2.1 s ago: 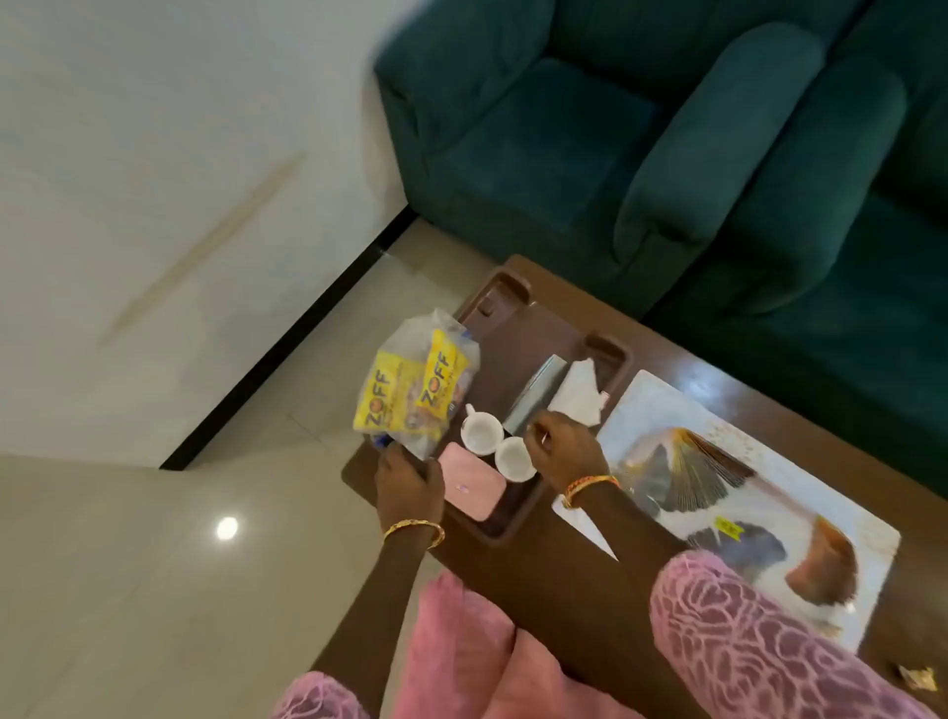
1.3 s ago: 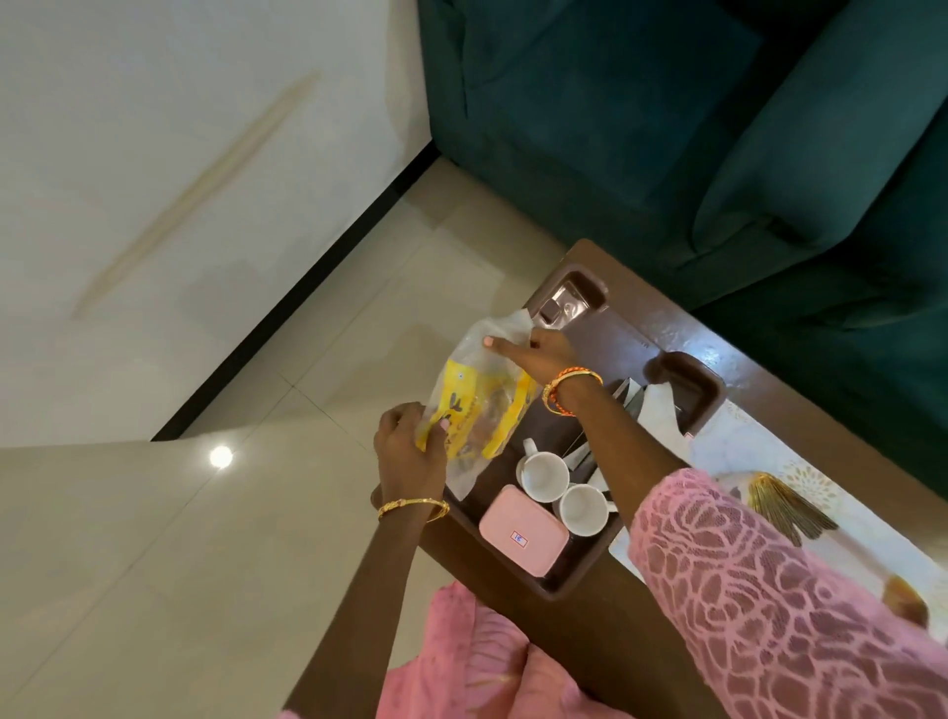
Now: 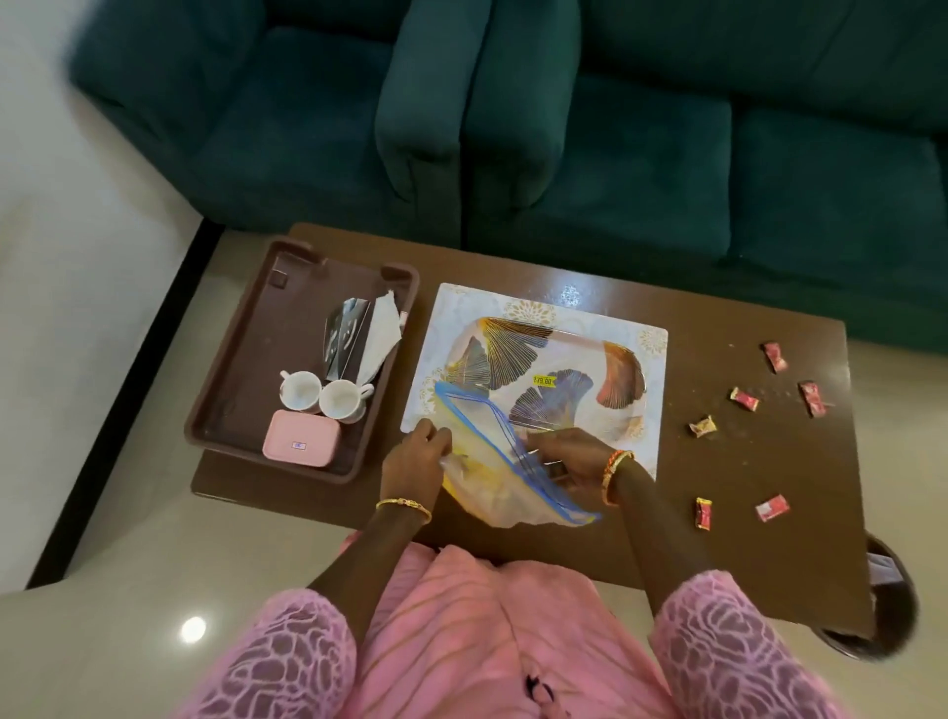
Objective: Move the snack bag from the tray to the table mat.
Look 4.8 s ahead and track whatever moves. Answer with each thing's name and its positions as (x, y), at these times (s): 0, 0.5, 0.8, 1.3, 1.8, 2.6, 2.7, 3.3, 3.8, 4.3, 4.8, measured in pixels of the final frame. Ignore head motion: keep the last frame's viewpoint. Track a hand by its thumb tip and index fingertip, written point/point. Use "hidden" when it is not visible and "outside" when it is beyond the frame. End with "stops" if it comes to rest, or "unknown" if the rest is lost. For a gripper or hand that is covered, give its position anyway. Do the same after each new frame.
clear zip bag with blue seal: (504, 467) (486, 477) (480, 468) (461, 488) (472, 491) (493, 502) (501, 500) (529, 466) (534, 469) (498, 486) (452, 513)
yellow ZOFF snack packet: hidden hidden (471, 454) (460, 472) (467, 457) (646, 431) (668, 406) (618, 362) stops
yellow ZOFF snack packet: hidden hidden (465, 504) (440, 524) (432, 512) (464, 480) (469, 476) (489, 455) (474, 471) (457, 488) (447, 495)
left hand: (433, 461)/(441, 456) (481, 462)/(467, 491) (415, 482)/(401, 514) (425, 496)/(400, 519) (422, 507)/(397, 531) (482, 465)/(468, 484) (498, 464)/(489, 480) (533, 448)/(530, 459) (513, 449)/(510, 458) (435, 485)/(419, 495) (380, 521)/(372, 534)
right hand: (519, 439)/(519, 458) (506, 457)/(501, 464) (539, 438)/(543, 436) (492, 455)/(491, 443) (482, 470)/(486, 459) (660, 442)/(664, 433) (675, 419)/(681, 412) (634, 365)/(633, 361) (667, 355)/(665, 350) (454, 492)/(454, 498) (419, 522)/(428, 505)

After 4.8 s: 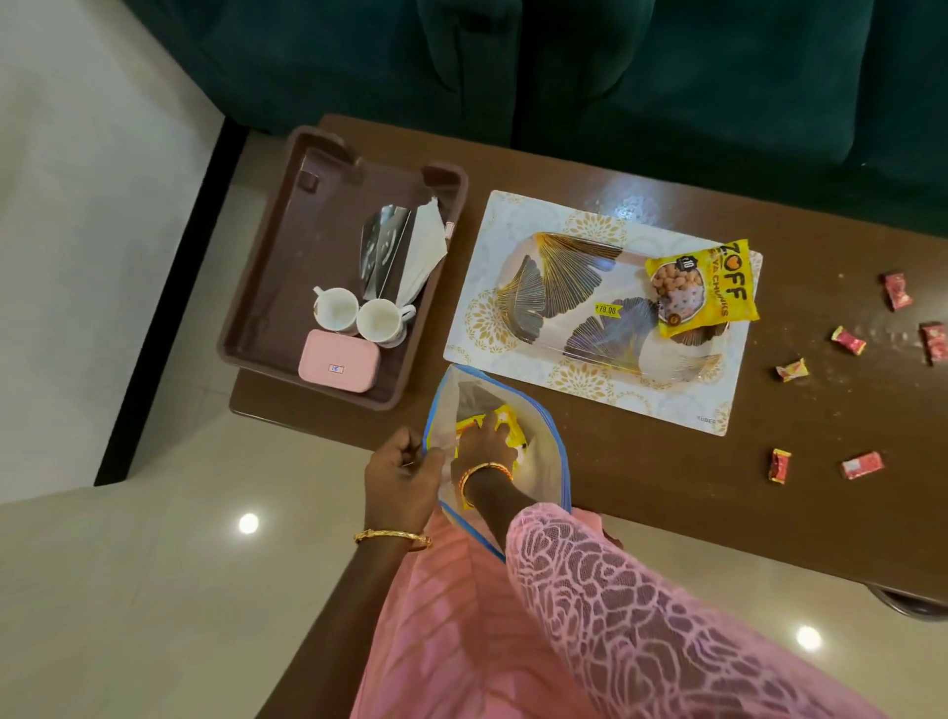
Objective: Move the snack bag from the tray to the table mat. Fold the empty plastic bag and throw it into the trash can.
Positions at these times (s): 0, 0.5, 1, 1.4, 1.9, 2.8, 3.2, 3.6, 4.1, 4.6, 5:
clear zip bag with blue seal: (507, 452) (488, 473) (527, 475) (573, 432) (591, 426) (589, 431) (591, 424) (573, 419) (595, 330) (584, 320) (545, 371)
yellow ZOFF snack packet: (496, 430) (475, 441) (601, 400) (759, 380) (697, 361) (693, 351) (698, 348) (707, 361) stops
left hand: (427, 455)/(418, 468) (445, 456)/(431, 472) (479, 425)/(466, 444) (531, 400)/(527, 416) (560, 404)/(553, 420) (548, 407)/(551, 421) (540, 404)/(542, 423) (511, 401)/(511, 424) (490, 351)/(427, 327) (471, 290)/(473, 315) (463, 335)/(452, 289)
right hand: (463, 455)/(473, 438) (475, 441)/(473, 430) (684, 383)/(693, 404) (791, 406)/(768, 383) (697, 367)/(702, 365) (641, 381)/(650, 353) (673, 395)/(671, 359) (615, 487)/(621, 418) (696, 319)/(696, 319) (746, 301)/(739, 295) (640, 349)/(680, 291)

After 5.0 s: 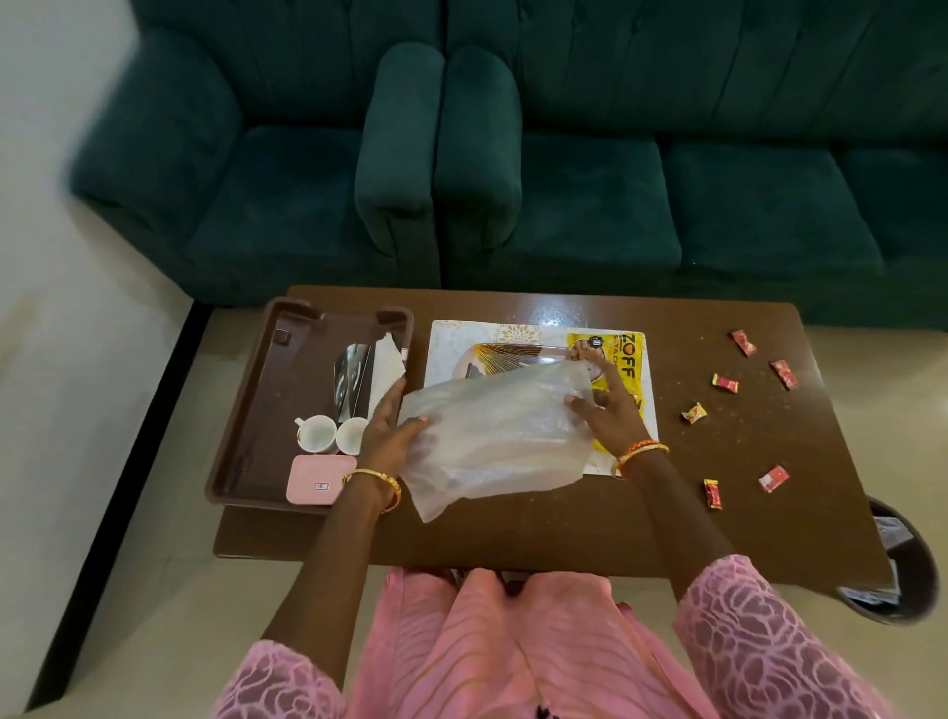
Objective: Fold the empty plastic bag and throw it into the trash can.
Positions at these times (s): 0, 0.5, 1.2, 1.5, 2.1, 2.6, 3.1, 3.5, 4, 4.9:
clear zip bag with blue seal: (496, 437) (501, 459) (502, 432) (515, 435) (515, 454) (523, 454) (563, 448) (700, 461) (927, 509) (855, 553)
left hand: (430, 421)/(415, 390) (458, 483)/(431, 453) (489, 432)/(492, 430) (483, 448)/(495, 439) (488, 459)/(489, 441) (508, 469)/(496, 440) (553, 450)/(538, 436) (680, 437)/(657, 438) (912, 492)/(881, 476) (853, 550)/(838, 543)
right hand: (558, 405)/(575, 361) (546, 429)/(554, 415) (515, 425)/(516, 411) (537, 428)/(534, 411) (551, 434)/(541, 408) (531, 475)/(535, 452) (607, 465)/(615, 452) (752, 470)/(752, 459) outside (853, 571)/(860, 573)

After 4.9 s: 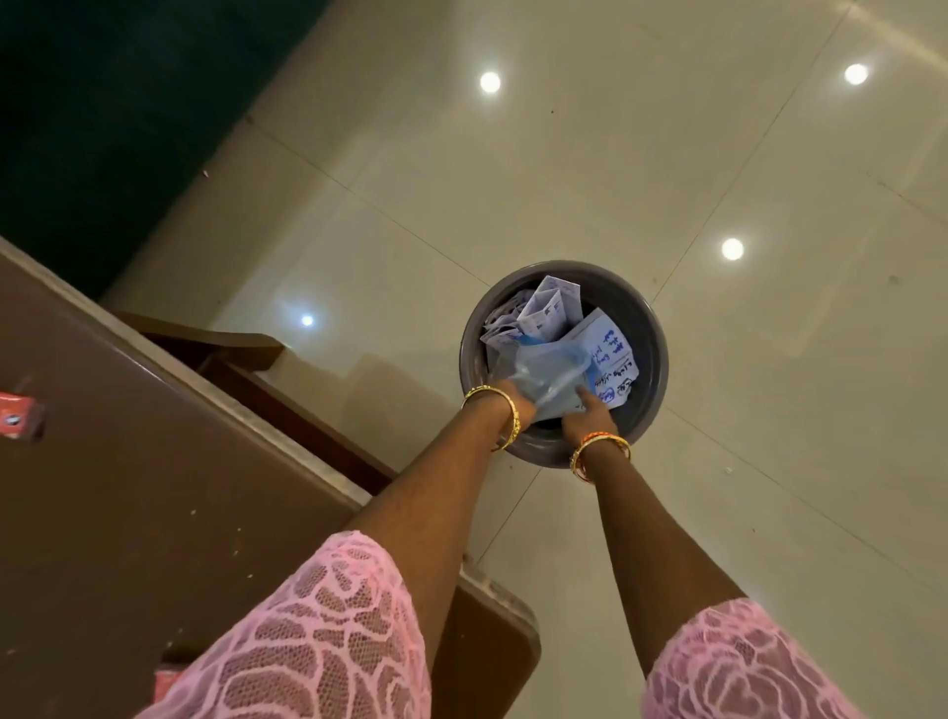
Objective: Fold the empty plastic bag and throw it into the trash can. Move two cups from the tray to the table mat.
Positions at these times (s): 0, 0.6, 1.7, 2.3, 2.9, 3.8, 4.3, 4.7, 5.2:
clear zip bag with blue seal: (548, 377) (476, 417) hidden hidden hidden hidden hidden hidden hidden
left hand: (531, 406)/(520, 396) (396, 471)/(408, 384) unknown
right hand: (564, 405)/(578, 381) (509, 439)/(531, 399) unknown

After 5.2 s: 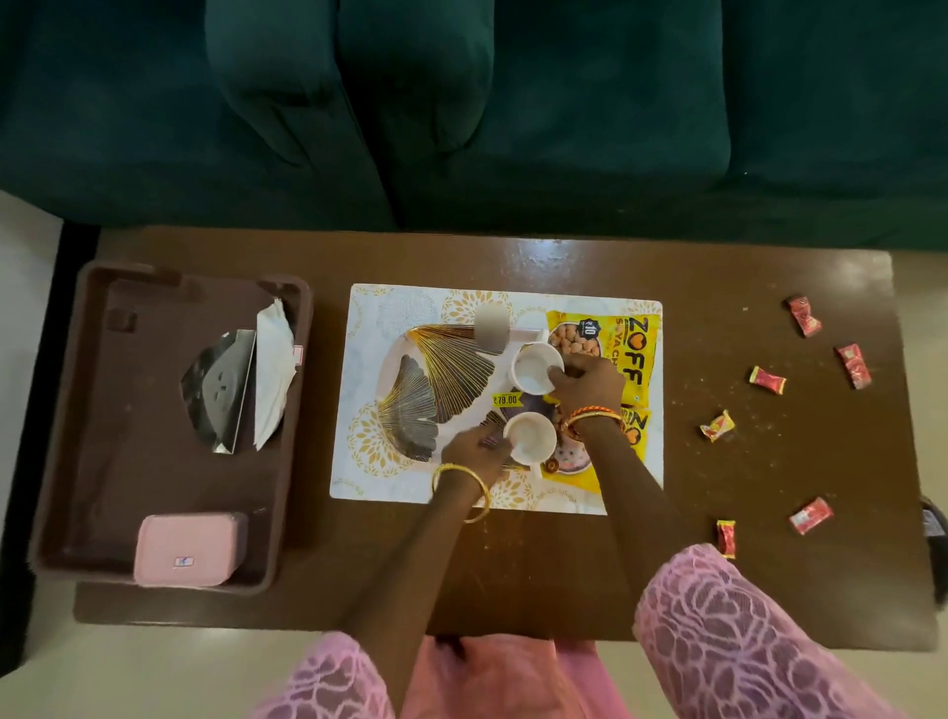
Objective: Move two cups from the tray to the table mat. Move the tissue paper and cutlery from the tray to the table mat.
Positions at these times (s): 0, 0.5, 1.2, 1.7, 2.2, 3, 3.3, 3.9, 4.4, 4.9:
white tissue paper: (273, 371) (273, 371) (273, 371) (273, 371) (273, 371) (264, 361) (253, 352) (143, 389) (160, 377) (171, 398)
shiny steel napkin holder: (218, 390) (218, 390) (218, 390) (218, 390) (218, 390) (216, 391) (224, 392) (179, 412) (154, 436) (183, 372)
left hand: (514, 442)/(503, 434) (521, 431)/(513, 422) (524, 431)/(506, 419) (405, 461)/(407, 452) (190, 475)/(195, 466) (229, 435)/(200, 418) (222, 434)/(206, 421) (189, 453)/(135, 421) (153, 434)/(147, 423) (168, 431)/(165, 409)
right hand: (552, 370)/(553, 367) (547, 369)/(544, 365) (552, 379)/(557, 368) (491, 379)/(491, 396) (269, 389)/(285, 379) (263, 362)/(289, 360) (248, 348)/(273, 343) (161, 393)/(146, 382) (158, 400)/(148, 393) (160, 406)/(157, 393)

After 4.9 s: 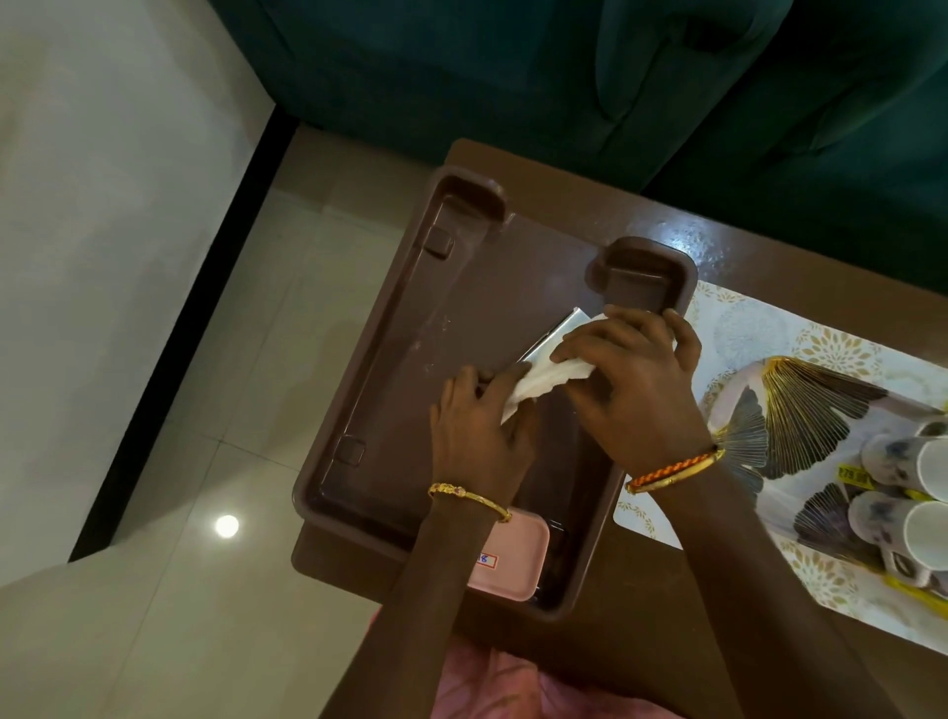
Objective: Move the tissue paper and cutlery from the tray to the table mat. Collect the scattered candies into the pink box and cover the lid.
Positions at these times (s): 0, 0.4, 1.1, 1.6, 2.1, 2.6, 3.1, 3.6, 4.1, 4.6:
white tissue paper: (548, 366) (533, 353) (532, 365) (534, 360) (762, 369) (874, 401) (863, 393) (862, 391) (839, 388) (839, 388)
shiny steel napkin holder: (554, 335) (524, 380) (535, 377) (543, 371) (757, 380) (862, 412) (858, 414) (859, 413) (864, 424) (864, 424)
left hand: (526, 403)/(516, 372) (502, 383)/(490, 371) (498, 411)/(486, 404) (505, 405)/(483, 386) (680, 378)/(694, 337) (800, 397)/(823, 365) (789, 399)/(804, 362) (783, 399)/(784, 362) (703, 488)/(698, 456) (436, 519)/(430, 512)
right hand: (570, 378)/(557, 359) (565, 327)/(544, 313) (576, 337)/(560, 325) (568, 363)/(560, 313) (782, 392)/(797, 357) (904, 433)/(916, 400) (906, 426)/(915, 392) (925, 427)/(942, 389) (859, 472)/(850, 474) (519, 519)/(519, 496)

